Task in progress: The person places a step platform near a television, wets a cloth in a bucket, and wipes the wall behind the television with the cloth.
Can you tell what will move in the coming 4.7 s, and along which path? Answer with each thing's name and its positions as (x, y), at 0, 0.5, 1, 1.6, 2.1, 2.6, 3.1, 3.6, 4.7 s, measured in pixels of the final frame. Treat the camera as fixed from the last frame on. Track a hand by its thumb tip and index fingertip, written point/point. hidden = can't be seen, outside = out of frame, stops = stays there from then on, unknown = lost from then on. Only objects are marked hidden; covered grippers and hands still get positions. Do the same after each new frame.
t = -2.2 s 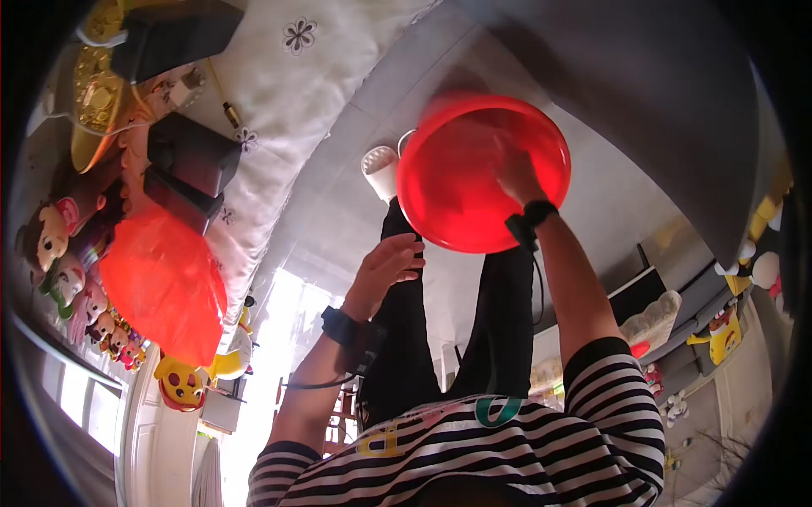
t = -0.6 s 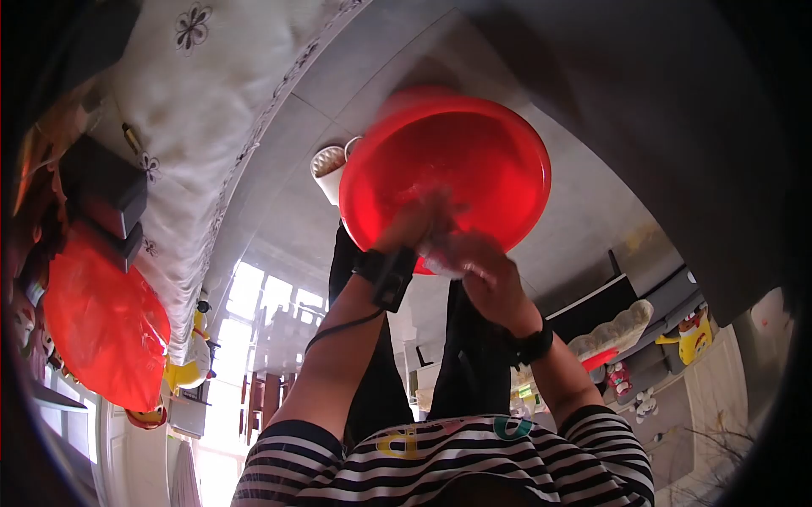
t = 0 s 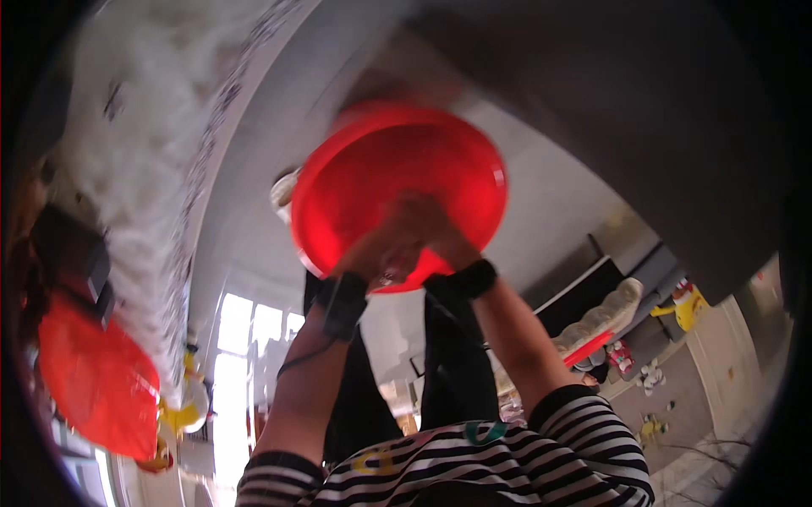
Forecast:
white cloth with pink edging: (398, 257) (395, 219) (406, 301) (391, 251) (409, 287) (454, 496) (618, 471) (672, 421) hidden
left hand: (406, 225)/(411, 235) (411, 237)/(410, 224) (432, 310)/(416, 297) (409, 256)/(404, 244) (422, 302)/(400, 241) (446, 475)/(464, 462) (613, 479)/(620, 464) (685, 435)/(697, 417) unknown
right hand: (394, 224)/(383, 201) (393, 207)/(393, 207) (425, 282)/(418, 265) (407, 256)/(407, 253) (433, 302)/(423, 286) outside/(482, 490) (629, 460)/(634, 453) (660, 412)/(667, 399) unknown

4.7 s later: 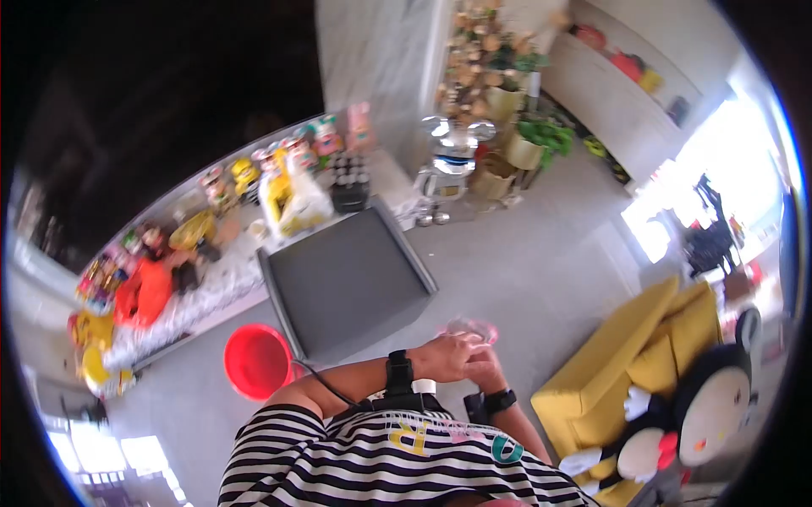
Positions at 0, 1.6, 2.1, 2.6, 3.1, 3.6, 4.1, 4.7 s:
white cloth with pink edging: (471, 333) (323, 341) (347, 302) (297, 251) (235, 191) (278, 164) (304, 132) (303, 103)
left hand: (488, 365)/(488, 345) (362, 339)/(335, 305) (381, 287)/(354, 267) (325, 257)/(299, 217) (248, 227)/(235, 203) (279, 169)/(278, 155) (314, 140)/(318, 132) (320, 129)/(326, 121)
right hand: (470, 341)/(457, 330) (405, 265)/(415, 244) (408, 262)/(413, 243) (409, 265)/(414, 246) (408, 259)/(415, 242) (401, 247)/(411, 243) stops

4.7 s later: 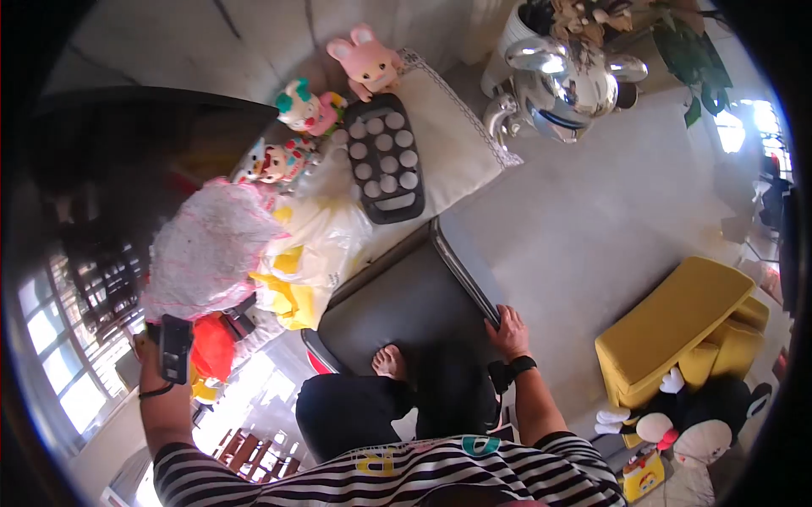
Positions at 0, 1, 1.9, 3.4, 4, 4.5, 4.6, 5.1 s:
white cloth with pink edging: (211, 247) (211, 491) (157, 502) hidden hidden hidden hidden hidden
left hand: (291, 286)/(288, 248) (249, 493)/(222, 472) (137, 489)/(110, 461) unknown
right hand: (487, 319)/(500, 304) (414, 292)/(410, 255) unknown

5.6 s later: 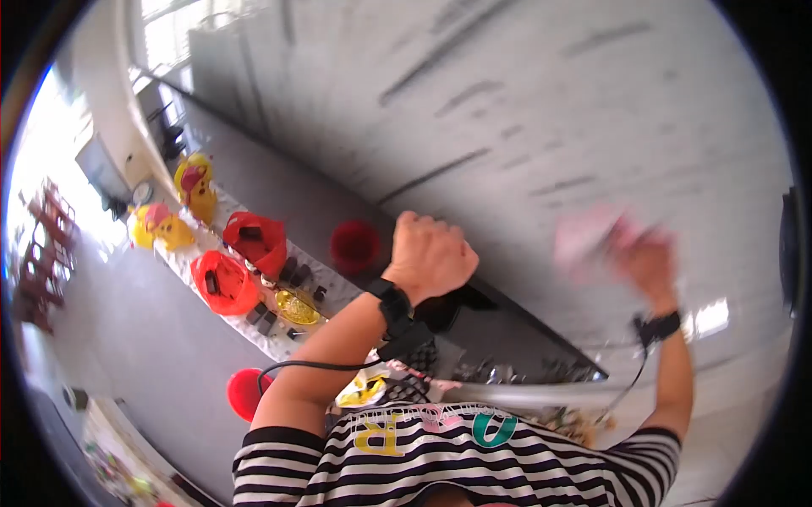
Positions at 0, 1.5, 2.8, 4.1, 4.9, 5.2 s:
white cloth with pink edging: (596, 243) outside (536, 276) (495, 246) (544, 297) (614, 401)
right hand: (619, 250)/(622, 230) outside (540, 299)/(522, 287) (493, 268)/(480, 264) (560, 323)/(562, 326) (625, 381)/(621, 384)

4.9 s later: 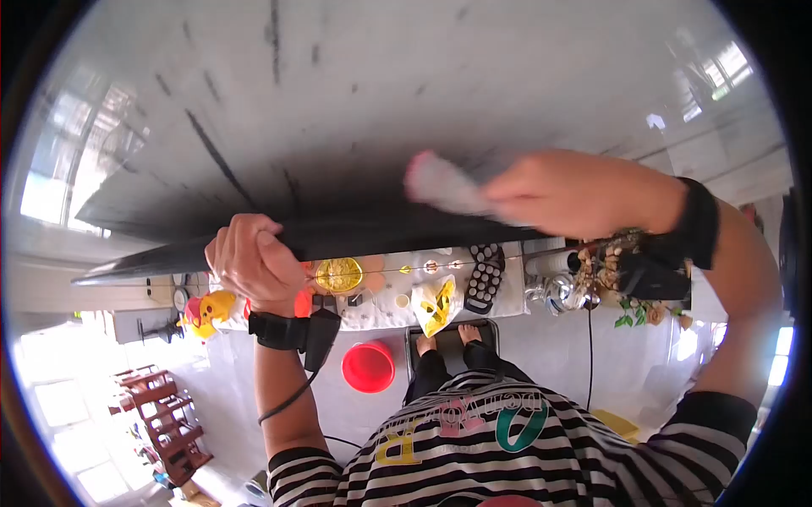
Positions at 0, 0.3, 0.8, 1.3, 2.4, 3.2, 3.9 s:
white cloth with pink edging: (450, 186) (685, 250) (743, 247) hidden (606, 195) (690, 168) hidden
left hand: (271, 223)/(275, 229) (268, 228)/(274, 230) (269, 214)/(269, 227) (456, 182)/(434, 180) (437, 173)/(428, 169) (423, 171)/(416, 169) (442, 183)/(432, 186)
right hand: (505, 214)/(520, 209) (690, 215)/(686, 219) (770, 250)/(762, 225) unknown

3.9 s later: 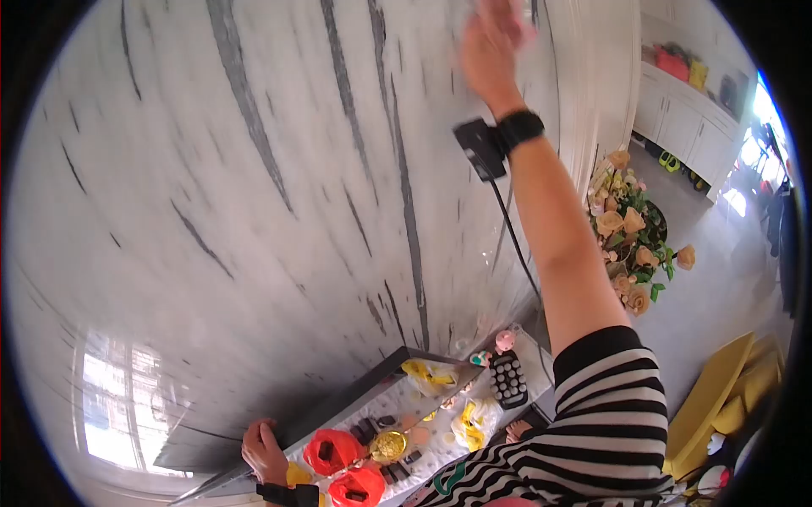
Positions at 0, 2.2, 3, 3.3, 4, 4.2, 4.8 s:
white cloth with pink edging: (497, 22) hidden hidden hidden hidden outside (558, 112)
left hand: (262, 423)/(269, 422) (261, 421)/(266, 421) (260, 425)/(267, 427) (264, 424)/(266, 425) (271, 432)/(266, 419) (265, 420)/(272, 422) (257, 418)/(241, 405)
right hand: (467, 37)/(476, 11) (353, 96)/(338, 72) unknown

